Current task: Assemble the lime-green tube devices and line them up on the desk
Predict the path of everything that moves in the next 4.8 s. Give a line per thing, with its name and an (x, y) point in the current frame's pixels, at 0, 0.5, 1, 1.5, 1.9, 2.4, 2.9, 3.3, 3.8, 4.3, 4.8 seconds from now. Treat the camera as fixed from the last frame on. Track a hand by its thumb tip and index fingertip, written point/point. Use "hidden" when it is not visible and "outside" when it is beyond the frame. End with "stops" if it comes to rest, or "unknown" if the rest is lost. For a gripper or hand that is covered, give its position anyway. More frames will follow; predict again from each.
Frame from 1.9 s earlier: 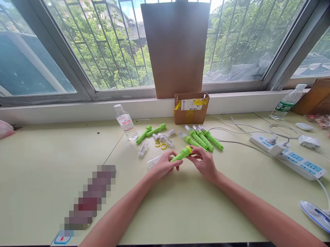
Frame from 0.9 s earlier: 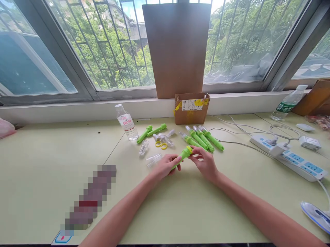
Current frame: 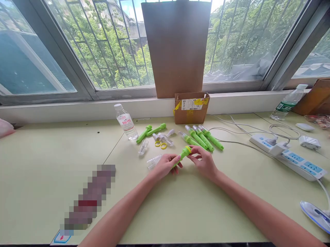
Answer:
left hand: (182, 156)/(182, 166) (184, 162)/(182, 159) (184, 166)/(179, 161) (180, 169)/(180, 162) (183, 170)/(182, 163) (185, 171)/(181, 164) (184, 160)/(180, 160) (182, 157)/(178, 169) (183, 158)/(183, 163) (184, 160)/(180, 162) (182, 157)/(178, 166)

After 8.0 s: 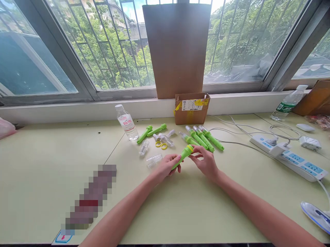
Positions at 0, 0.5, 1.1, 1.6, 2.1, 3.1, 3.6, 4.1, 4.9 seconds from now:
left hand: (182, 155)/(183, 164) (184, 158)/(182, 162) (186, 162)/(183, 160) (184, 159)/(182, 162) (184, 159)/(185, 164) (186, 161)/(183, 161) (184, 157)/(184, 161) (187, 163)/(183, 160) (186, 160)/(182, 161)

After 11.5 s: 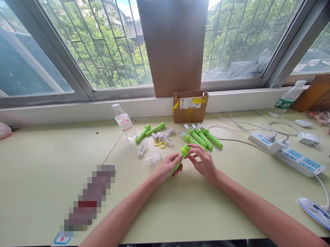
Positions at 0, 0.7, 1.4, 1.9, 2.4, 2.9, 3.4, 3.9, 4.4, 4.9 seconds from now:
left hand: (184, 155)/(187, 160) (182, 154)/(185, 160) (181, 155)/(182, 163) (183, 158)/(180, 160) (184, 161)/(180, 160) (182, 155)/(184, 161) (183, 156)/(185, 160) (181, 154)/(184, 161) (178, 153)/(183, 163) (178, 152)/(183, 158)

